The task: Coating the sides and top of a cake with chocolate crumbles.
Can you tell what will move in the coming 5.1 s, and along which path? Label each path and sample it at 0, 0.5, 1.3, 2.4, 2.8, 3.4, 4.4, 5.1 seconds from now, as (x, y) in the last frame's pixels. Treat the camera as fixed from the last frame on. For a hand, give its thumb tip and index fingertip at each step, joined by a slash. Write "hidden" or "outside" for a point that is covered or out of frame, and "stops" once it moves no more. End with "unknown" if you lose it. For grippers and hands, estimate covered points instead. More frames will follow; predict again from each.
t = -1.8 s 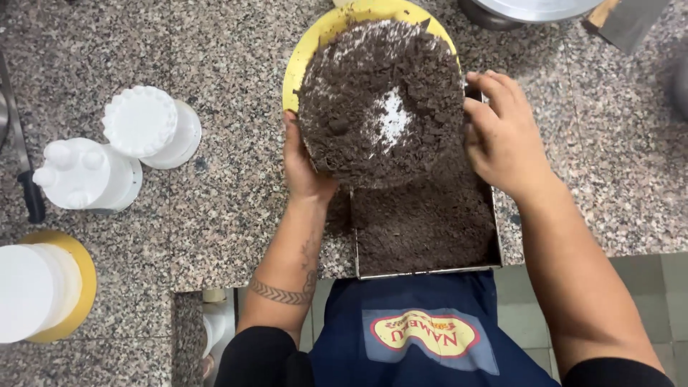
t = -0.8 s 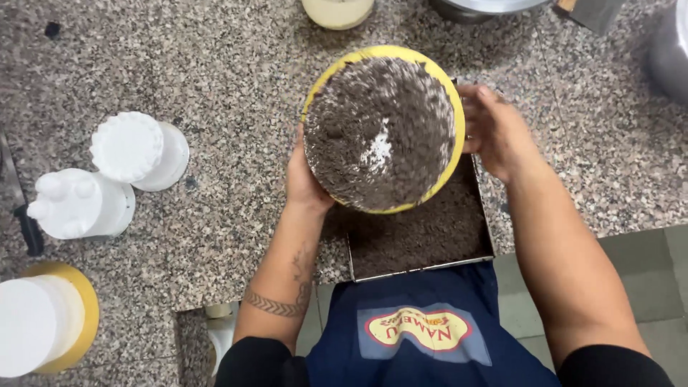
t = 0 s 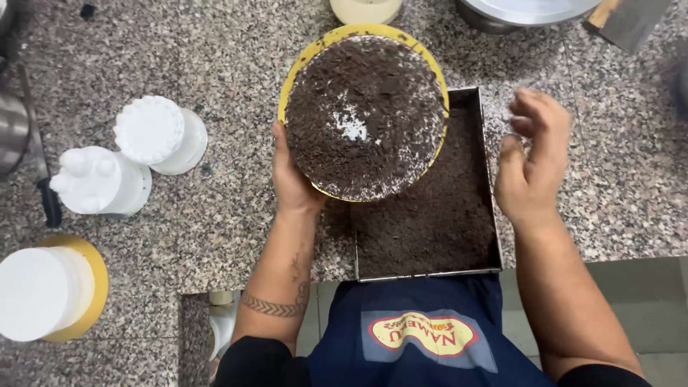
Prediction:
chocolate crumb cake on yellow board: (364, 115) (379, 131) (422, 137) (450, 129) (405, 141) (412, 127) (424, 117) (407, 115)
left hand: (272, 125)/(305, 103) (288, 123)/(322, 105) (331, 113)/(370, 114) (352, 109)/(392, 107) (317, 116)/(359, 113) (315, 119)/(354, 112) (330, 108)/(365, 101) (316, 115)/(350, 107)
right hand: (497, 138)/(501, 105) (492, 138)/(482, 111) (494, 109)/(473, 100) (530, 91)/(516, 81) (493, 116)/(461, 110) (490, 103)/(463, 100) (523, 77)/(491, 78) (510, 47)/(503, 39)

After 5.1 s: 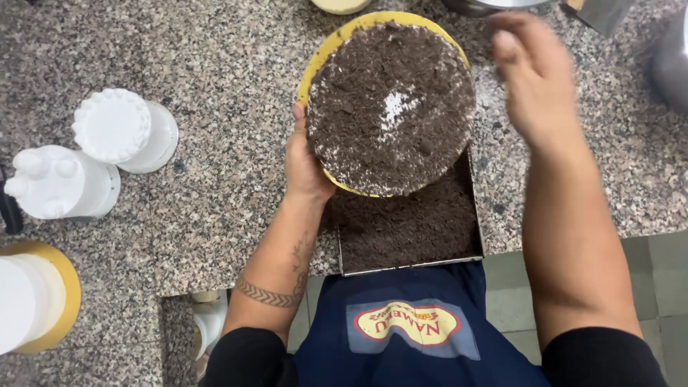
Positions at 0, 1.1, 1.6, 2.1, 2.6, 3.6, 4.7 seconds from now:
chocolate crumb cake on yellow board: (389, 106) (355, 75) (358, 68) (296, 134) (245, 140) (208, 67) (208, 67)
left hand: (293, 107)/(329, 98) (243, 73)/(289, 57) (241, 59)/(290, 42) (223, 158)/(249, 128) (199, 178)/(214, 153) (339, 320)/(340, 305) (254, 330)/(252, 340)
right hand: (496, 37)/(488, 28) (474, 126)/(466, 103) (478, 134)/(472, 105) (442, 174)/(444, 154) (409, 224)/(407, 199) (360, 184)/(347, 142) (398, 173)/(394, 163)

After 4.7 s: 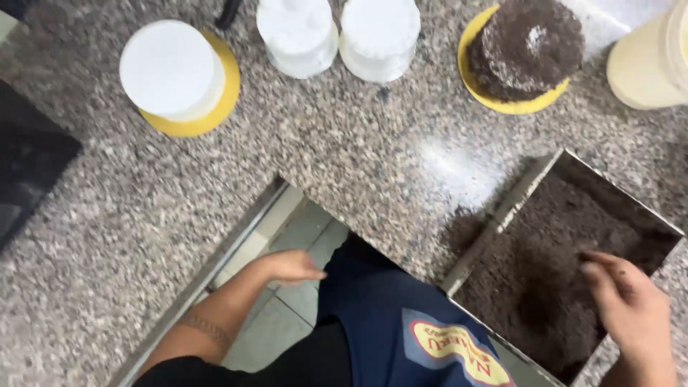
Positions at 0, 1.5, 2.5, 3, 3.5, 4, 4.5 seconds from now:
white cake with piped shell border: (380, 34) (395, 30) (400, 40) (363, 129) (337, 137) (349, 136) (363, 138)
left hand: (322, 277)/(308, 281) (362, 66)/(362, 55) (365, 66)/(361, 71) (343, 166)/(341, 166) (288, 157)/(318, 159) (299, 136)/(325, 124) (324, 126)/(343, 115)
right hand: (589, 274)/(587, 261) (541, 271)/(557, 256) (541, 285)/(555, 275) (505, 264)/(518, 235) (489, 250)/(498, 215) (495, 263)/(521, 225) (517, 256)/(527, 235)

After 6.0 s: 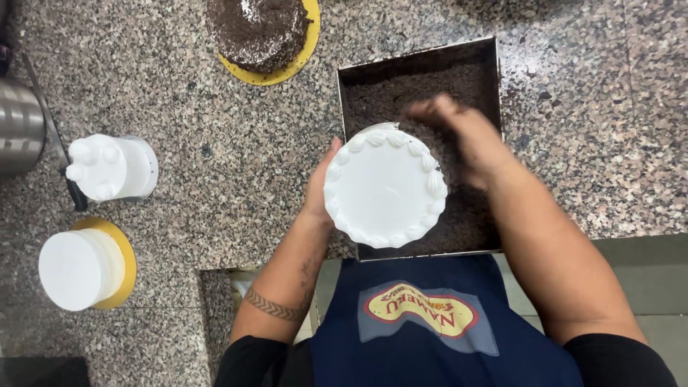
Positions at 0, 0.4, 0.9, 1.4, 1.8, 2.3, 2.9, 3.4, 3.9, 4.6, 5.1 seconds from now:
white cake with piped shell border: (385, 186) (378, 133) (369, 145) (338, 133) (347, 149) (372, 160) (380, 161) (386, 173) (384, 138) (358, 152) (334, 123)
handful of chocolate crumbs: hidden hidden hidden hidden (461, 144) (450, 142) (454, 146) (456, 165) hidden hidden hidden
left hand: (333, 139)/(373, 142) (314, 126)/(355, 111) (290, 112)/(339, 101) (291, 129)/(316, 108) (304, 156)/(324, 134) (328, 161)/(354, 140) (333, 157)/(360, 139) (332, 145)/(366, 134) (330, 115)/(371, 107) (289, 109)/(333, 97) (287, 123)/(325, 108)
right hand: (440, 95)/(408, 110) (441, 118)/(423, 115) (463, 118)/(431, 92) (405, 212)/(398, 159) (458, 134)/(446, 118) (472, 135)/(450, 116) (478, 137)/(440, 115) (502, 137)/(424, 109) (443, 117)/(417, 119) (467, 141)/(442, 116) (420, 216)/(413, 169)

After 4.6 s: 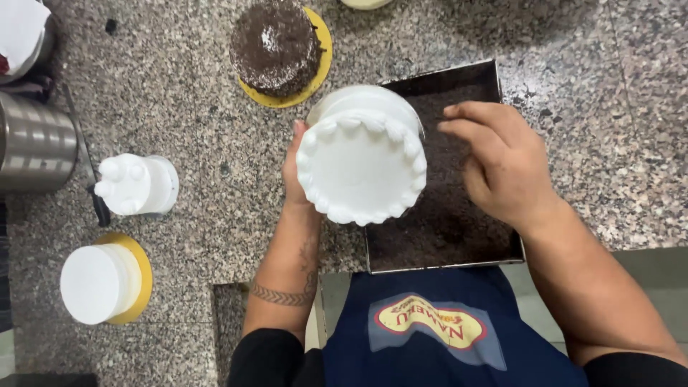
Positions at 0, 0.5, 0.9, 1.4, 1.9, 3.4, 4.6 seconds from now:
white cake with piped shell border: (362, 159) (340, 132) (356, 155) (381, 162) (389, 167) (364, 183) (356, 153)
left hand: (296, 120)/(338, 107) (295, 133)/(331, 118) (311, 157)/(342, 139) (331, 161)/(362, 142) (334, 160)/(368, 142) (312, 124)/(347, 135) (314, 117)/(344, 117)
right hand: (466, 146)/(440, 123) (427, 221)/(419, 175) (480, 129)/(457, 117) (503, 135)/(468, 113) (513, 139)/(457, 103) (490, 161)/(466, 141) (476, 170)/(446, 148)

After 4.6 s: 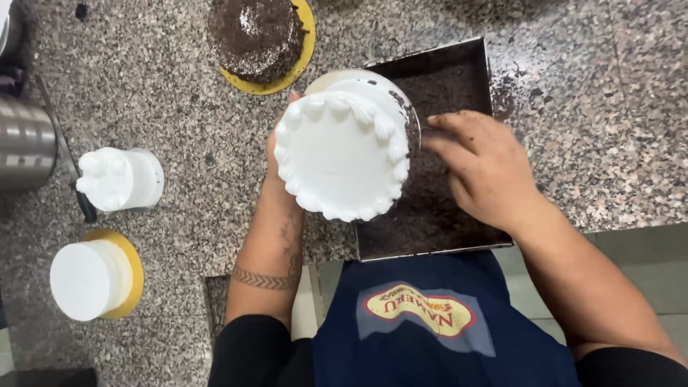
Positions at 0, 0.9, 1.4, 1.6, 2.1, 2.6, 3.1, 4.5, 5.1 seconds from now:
white cake with piped shell border: (345, 149) (368, 131) (341, 147) (342, 150) (374, 156) (379, 155) (383, 161) (355, 166) (379, 160)
handful of chocolate crumbs: hidden hidden hidden (441, 158) (470, 133) (454, 149) (446, 152) hidden hidden
left hand: (302, 114)/(332, 113) (319, 129)/(352, 116) (301, 151)/(328, 133) (299, 155)/(327, 135) (323, 159)/(352, 137) (314, 157)/(354, 134) (318, 155)/(359, 134) (302, 117)/(341, 124) (311, 124)/(353, 122)
right hand: (464, 163)/(433, 142) (428, 116)/(404, 122) (423, 222)/(409, 187) (434, 166)/(427, 145) (512, 105)/(478, 113) (490, 162)/(463, 107) (497, 162)/(450, 103) (456, 158)/(431, 133) (502, 150)/(490, 93)

